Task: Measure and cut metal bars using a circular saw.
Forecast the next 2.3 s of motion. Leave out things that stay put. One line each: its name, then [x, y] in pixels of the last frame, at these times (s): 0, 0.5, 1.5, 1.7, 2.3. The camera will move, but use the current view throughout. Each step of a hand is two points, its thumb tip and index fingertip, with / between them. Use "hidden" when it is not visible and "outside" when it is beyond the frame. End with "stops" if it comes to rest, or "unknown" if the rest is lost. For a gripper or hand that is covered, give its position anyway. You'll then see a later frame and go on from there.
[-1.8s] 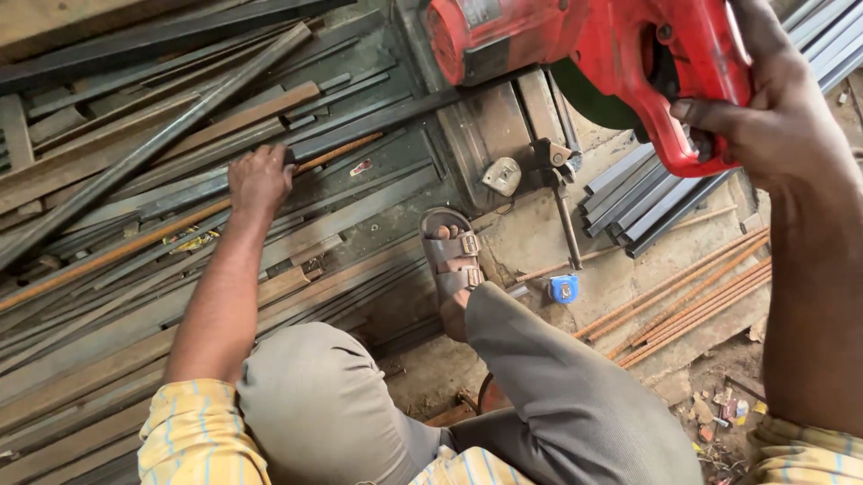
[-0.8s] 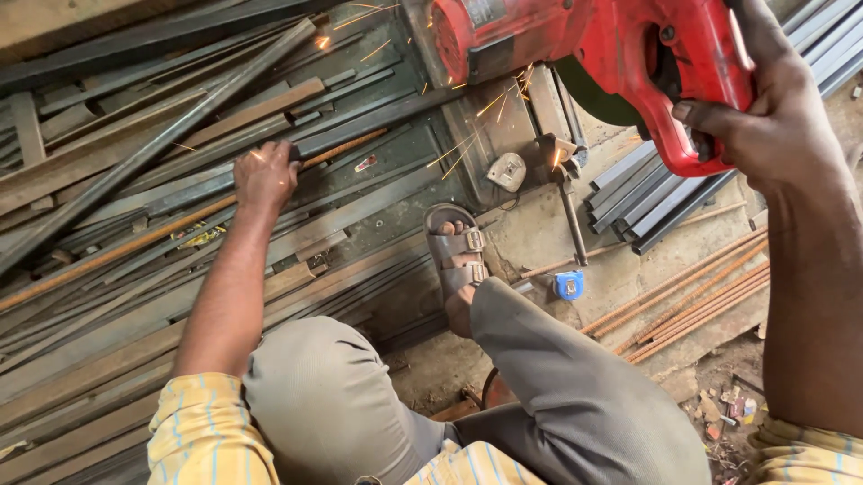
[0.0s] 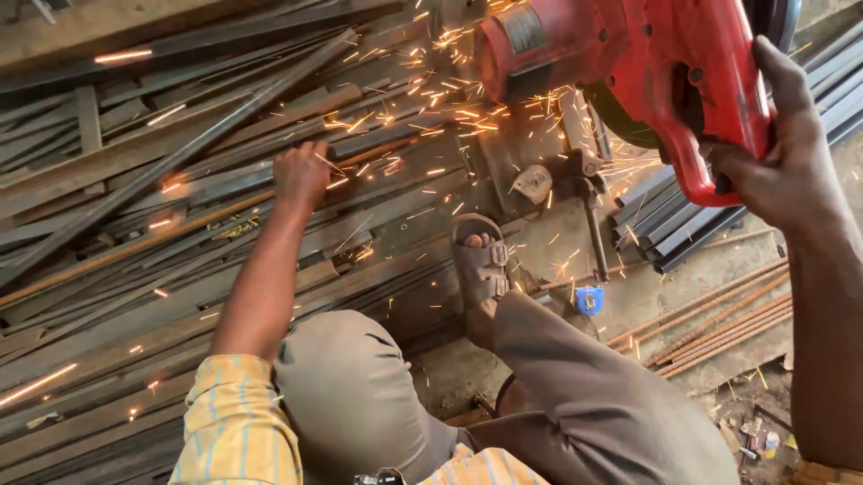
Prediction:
red chop saw head: [645, 74] [637, 78] [622, 73] [628, 78] [666, 51]
shorter dark square metal tube: [384, 135] [383, 132] [380, 128] [391, 169] [437, 188]
left hand: [322, 161]/[322, 149] [329, 164]/[320, 149] [327, 157]/[321, 139] [356, 191]/[352, 188] [403, 235]/[379, 218]
right hand: [709, 152]/[764, 53] [695, 162]/[750, 66] [659, 193]/[700, 122] [659, 190]/[708, 118] [766, 70]/[761, 76]

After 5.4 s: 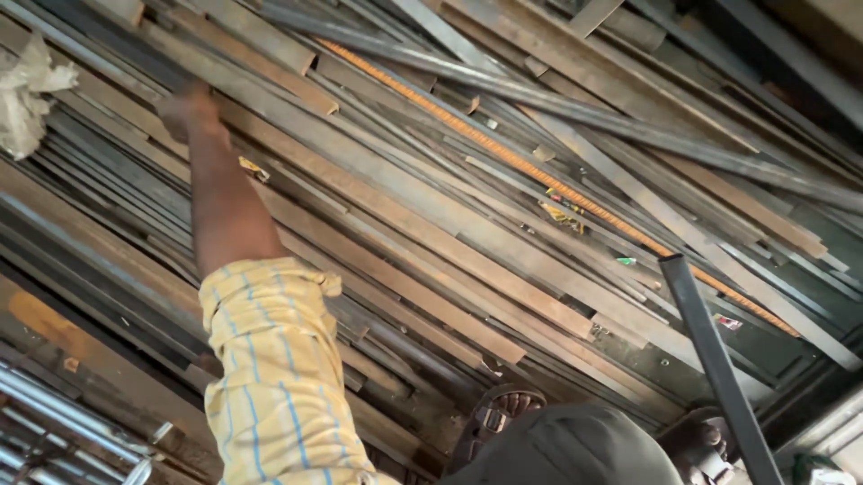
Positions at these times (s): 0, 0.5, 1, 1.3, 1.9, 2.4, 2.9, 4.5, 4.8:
longer dark square metal tube: [115, 40] [380, 124] [651, 234] [649, 220] [675, 305] [696, 311] [739, 339] [799, 392] [772, 352]
left hand: [203, 98]/[195, 98] [556, 284]/[560, 264] [569, 212]/[589, 166] [588, 209]/[595, 178] [605, 291]/[618, 270] [634, 289]/[656, 280] [685, 329]/[691, 295] [734, 371]/[771, 354] [707, 338]/[706, 302]

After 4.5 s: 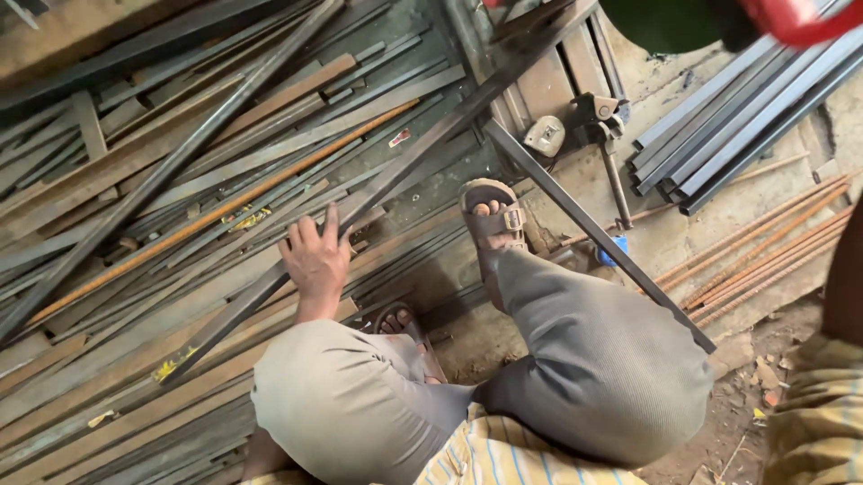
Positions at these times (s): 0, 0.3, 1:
shorter dark square metal tube: [599, 237] [599, 237] [555, 239]
longer dark square metal tube: [378, 189] [371, 178] [326, 210]
left hand: [343, 231]/[327, 207] [328, 231]/[308, 217] [289, 251]/[256, 235]

